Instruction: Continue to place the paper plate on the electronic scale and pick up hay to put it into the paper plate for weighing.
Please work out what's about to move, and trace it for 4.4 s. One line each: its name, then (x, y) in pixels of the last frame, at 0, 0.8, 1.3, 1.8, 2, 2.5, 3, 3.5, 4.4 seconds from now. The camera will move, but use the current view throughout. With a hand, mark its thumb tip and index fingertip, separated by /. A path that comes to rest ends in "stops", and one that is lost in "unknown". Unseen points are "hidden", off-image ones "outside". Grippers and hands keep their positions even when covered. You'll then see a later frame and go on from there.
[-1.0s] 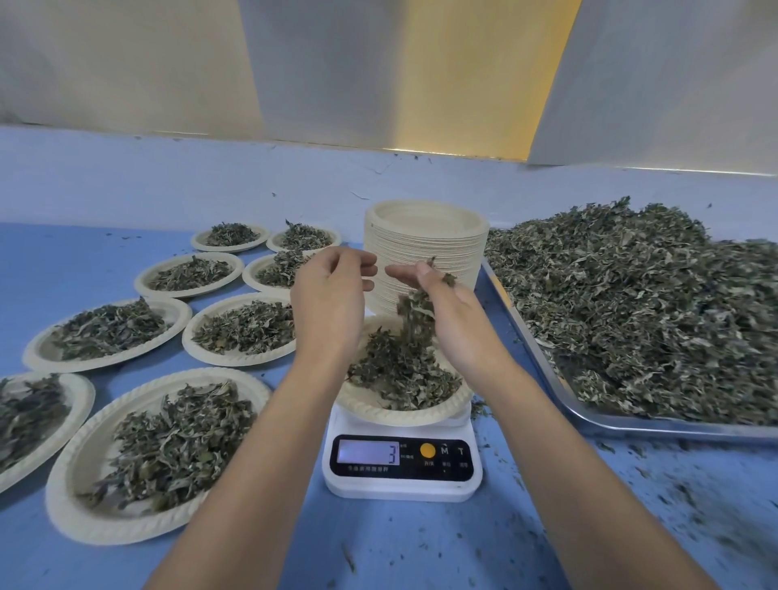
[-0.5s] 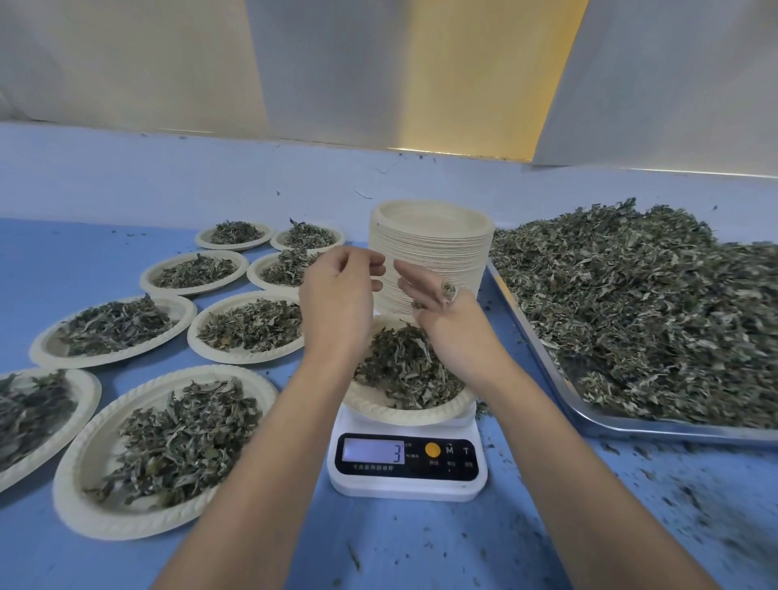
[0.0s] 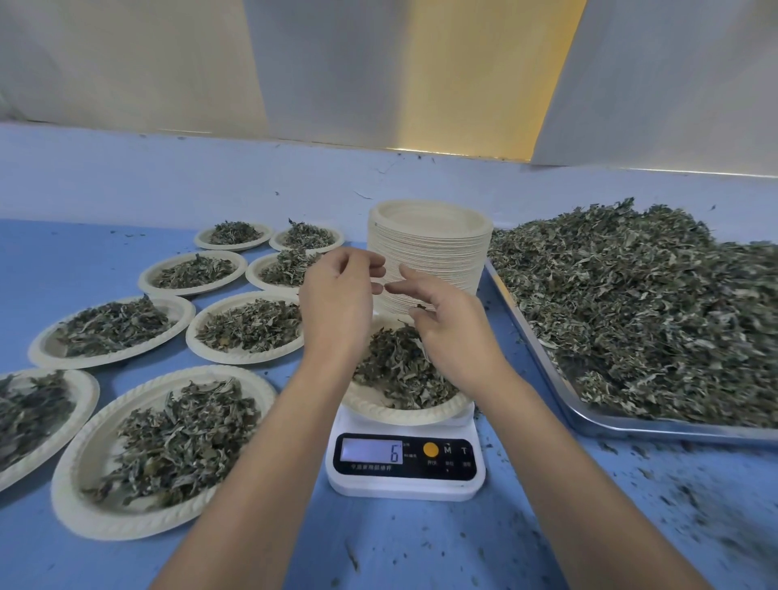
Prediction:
paper plate with hay: (405, 370) (405, 370) (405, 370) (405, 370) (405, 370) (405, 370) (405, 370) (405, 370) (390, 353)
small pinch of hay: hidden hidden hidden (569, 380) (549, 327) (401, 302) hidden hidden hidden
left hand: (358, 254)/(386, 258) (416, 252)/(446, 259) (525, 264)/(560, 276) (501, 270)/(534, 281) (467, 262)/(496, 269) (343, 251)/(374, 256) (337, 257)/(364, 262) (318, 285)/(341, 272) (322, 304)/(327, 287)
right hand: (422, 313)/(385, 285) (520, 295)/(505, 285) (582, 389)/(581, 368) (577, 370)/(566, 374) (549, 310)/(538, 305) (402, 289)/(400, 288) (435, 281)/(418, 276) (463, 313)/(444, 302) (450, 305)/(429, 288)

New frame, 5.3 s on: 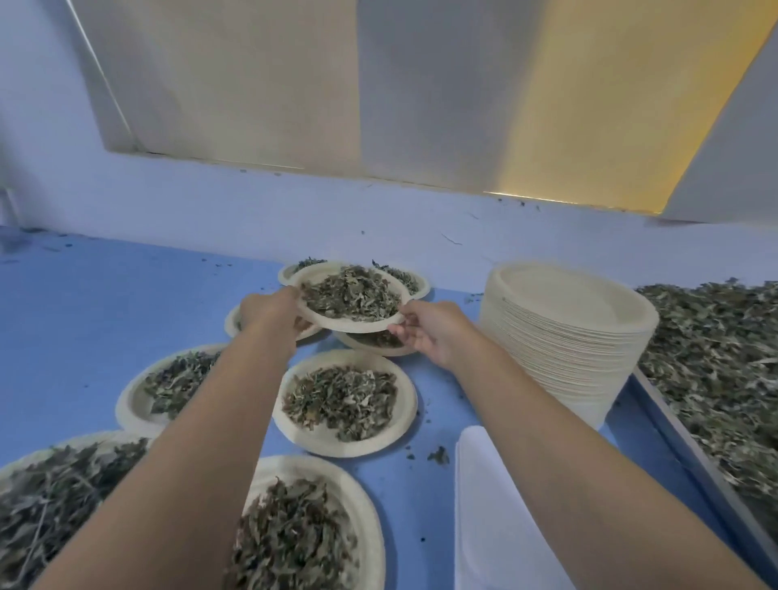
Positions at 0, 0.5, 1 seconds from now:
paper plate with hay: (349, 297) (338, 282) (339, 285)
left hand: (295, 292)/(297, 299) (318, 297)/(317, 299) (337, 305)/(328, 305)
right hand: (397, 313)/(399, 312) (410, 284)/(406, 286) (410, 293)/(405, 289)

